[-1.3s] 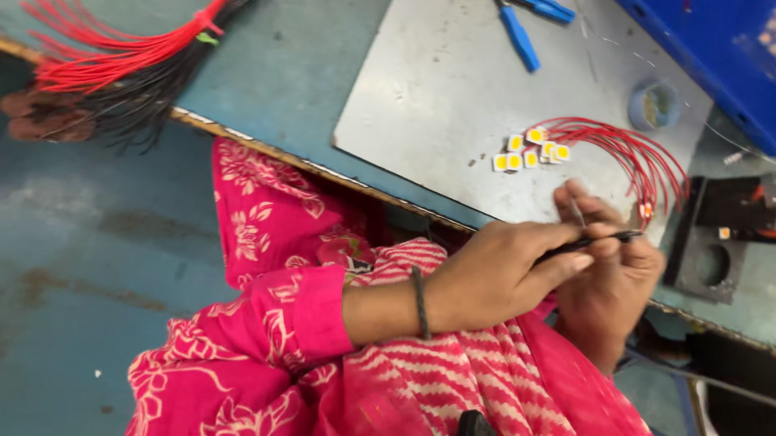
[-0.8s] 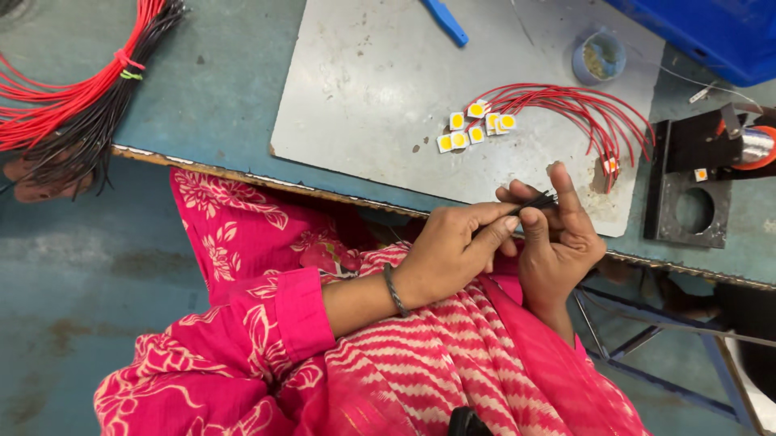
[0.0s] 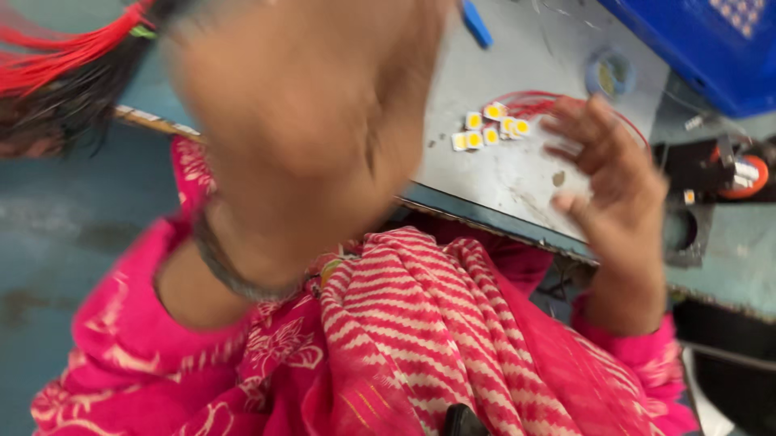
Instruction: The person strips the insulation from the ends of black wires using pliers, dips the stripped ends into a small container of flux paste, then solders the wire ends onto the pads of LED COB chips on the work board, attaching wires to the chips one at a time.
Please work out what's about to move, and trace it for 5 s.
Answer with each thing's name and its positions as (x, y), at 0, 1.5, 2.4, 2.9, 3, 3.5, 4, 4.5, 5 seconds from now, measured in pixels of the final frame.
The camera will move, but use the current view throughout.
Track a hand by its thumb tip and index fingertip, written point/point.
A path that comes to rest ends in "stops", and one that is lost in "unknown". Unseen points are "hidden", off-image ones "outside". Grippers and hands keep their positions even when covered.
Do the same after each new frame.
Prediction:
blue-handled cutting pliers: (474, 21) (515, 92) (508, 96) (508, 95) (510, 96) (509, 98) (509, 98) (515, 103) (513, 107)
left hand: (422, 103)/(421, 108) (461, 46)/(458, 47) (459, 41)/(462, 43) (462, 46)/(464, 45) (460, 52)/(463, 49) (458, 47)/(469, 37) (459, 56)/(469, 47) (461, 58)/(474, 57) (466, 65)/(474, 69)
right hand: (560, 199)/(594, 110) (509, 117)/(496, 80) (500, 120)/(487, 86) (502, 121)/(488, 85) (504, 121)/(491, 86) (502, 123)/(487, 90) (501, 124)/(488, 89) (508, 127)/(496, 92) (509, 131)/(494, 101)

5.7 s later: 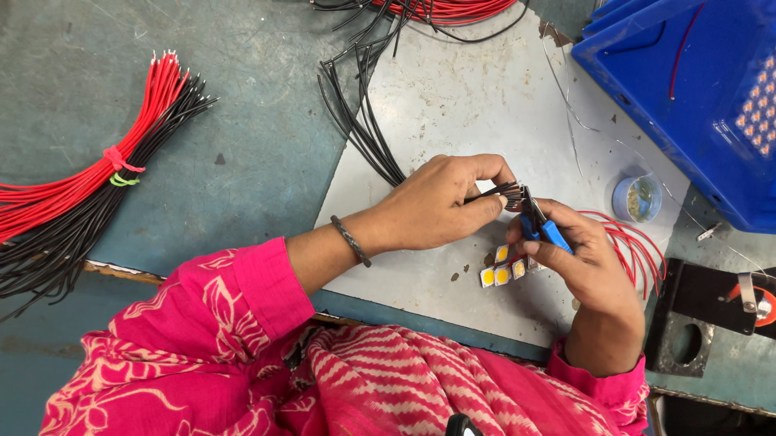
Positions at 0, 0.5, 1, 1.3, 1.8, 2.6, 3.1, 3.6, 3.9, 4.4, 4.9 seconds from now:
right hand: (528, 248)/(515, 211) (528, 247)/(513, 212) (532, 250)/(513, 215) (535, 254)/(511, 214) (532, 251)/(509, 216) (547, 254)/(524, 203) (539, 253)/(517, 211) (537, 251)/(513, 208) (534, 249)/(513, 211) stops

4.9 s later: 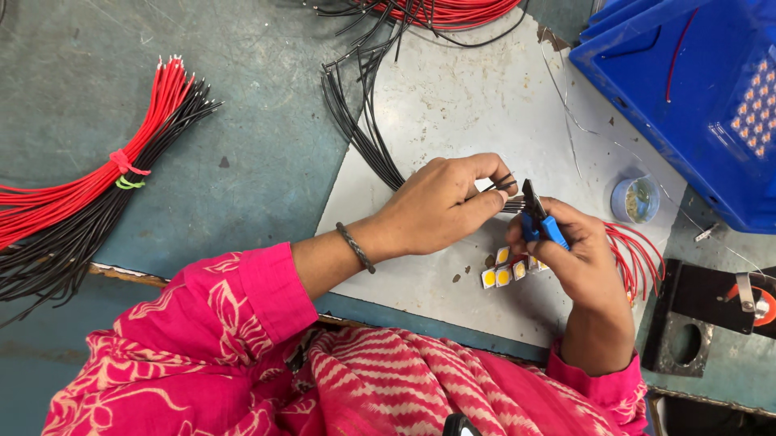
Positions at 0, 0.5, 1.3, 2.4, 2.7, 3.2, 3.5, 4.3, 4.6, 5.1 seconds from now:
blue-handled cutting pliers: (538, 219) (529, 222) (528, 223) (536, 214) (544, 209) (550, 208) (551, 208) (552, 203) (551, 202) (553, 123)
left hand: (502, 198)/(504, 191) (501, 199)/(492, 193) (498, 201)/(495, 197) (500, 197)/(495, 194) (502, 207)/(497, 192) (501, 194)/(496, 187) (501, 194)/(495, 189) (507, 181)/(499, 185) (510, 182)/(503, 185) (502, 168)/(493, 178)
right hand: (534, 246)/(515, 218) (531, 250)/(507, 218) (529, 250)/(506, 218) (535, 243)/(515, 210) (541, 239)/(524, 198) (545, 237)/(532, 194) (544, 237)/(531, 193) (543, 232)/(529, 186) (541, 230)/(529, 185) (529, 132)/(553, 91)

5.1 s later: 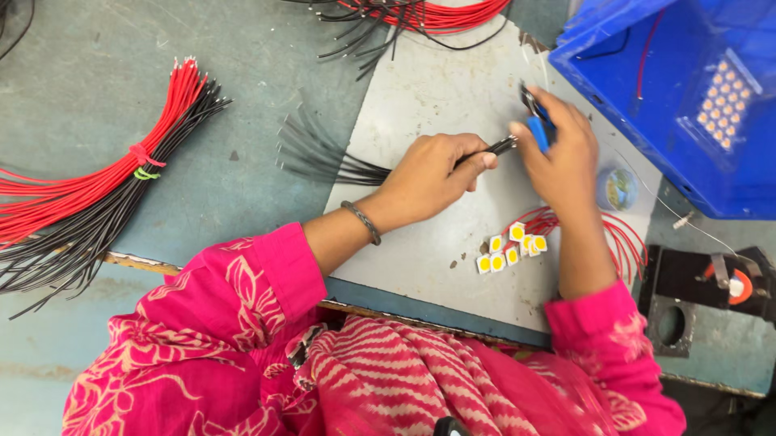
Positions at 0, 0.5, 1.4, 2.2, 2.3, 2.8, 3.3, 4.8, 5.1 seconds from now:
bunch of short black wires: (386, 177) (393, 165) (391, 174) (388, 172) (388, 173) (387, 175) (387, 176) (600, 195) (621, 139)
blue-handled cutting pliers: (537, 119) (516, 109) stops
left hand: (493, 159)/(484, 170) (493, 165)/(485, 167) (491, 176)/(485, 178) (487, 172)/(484, 172) (489, 173)/(487, 171) (489, 175)/(488, 171) (490, 176)/(486, 175) (508, 208)/(499, 206) (510, 144)/(553, 76)
right hand: (516, 128)/(536, 89) (509, 160)/(500, 142) (505, 162)/(512, 144) (512, 167)/(494, 158) (512, 170)/(496, 156) (508, 166)/(495, 159) (511, 167)/(496, 156) (768, 193)/(754, 184) (712, 193)/(694, 184)

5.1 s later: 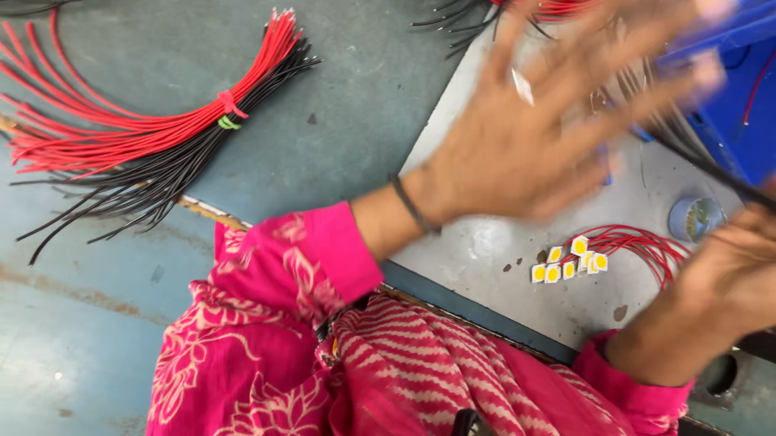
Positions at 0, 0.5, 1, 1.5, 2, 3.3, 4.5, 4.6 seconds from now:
bunch of short black wires: (709, 166) (484, 167) (471, 168) (468, 166) (458, 165) (449, 159) (447, 166) (448, 167)
small round blue flux container: (696, 218) (696, 218) (696, 218) (696, 218) (696, 218) (596, 176) (560, 190) (559, 190)
left hand: (608, 151)/(689, 82) (593, 204)/(591, 189) (562, 202)/(555, 203) (562, 203)/(559, 196) (562, 197)/(546, 194) (564, 197)/(538, 201) (546, 213)/(516, 213) (547, 213)/(516, 213)
right hand: outside (611, 182)/(600, 169) (573, 185)/(597, 147) (571, 186)/(586, 161) (572, 179)/(572, 164) (564, 195)/(703, 170) (535, 216)/(670, 178) (533, 217)/(668, 178)

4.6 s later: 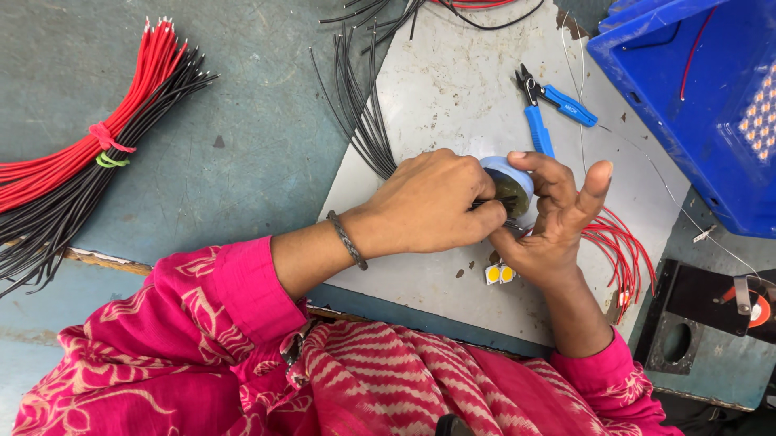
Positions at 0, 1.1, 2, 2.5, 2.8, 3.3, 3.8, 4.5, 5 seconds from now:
bunch of short black wires: (389, 173) (390, 171) (388, 162) stops
small round blue flux container: (506, 187) (535, 172) (561, 184) (561, 182) (562, 178) (554, 179) (563, 176) (568, 185) (570, 191)
left hand: (494, 214)/(464, 215) (498, 207)/(483, 201) (497, 194)/(489, 181) (489, 195)/(486, 177) (488, 194)/(485, 181) (484, 197)/(483, 180) (487, 199)/(486, 182) (496, 185)/(474, 185) (498, 181)/(475, 184)
right hand: (485, 213)/(607, 170) (512, 197)/(660, 159) (536, 204)/(701, 183) (535, 206)/(700, 178) (534, 204)/(690, 165) (525, 205)/(679, 161) (535, 200)/(687, 164) (542, 209)/(708, 194) (543, 214)/(713, 209)

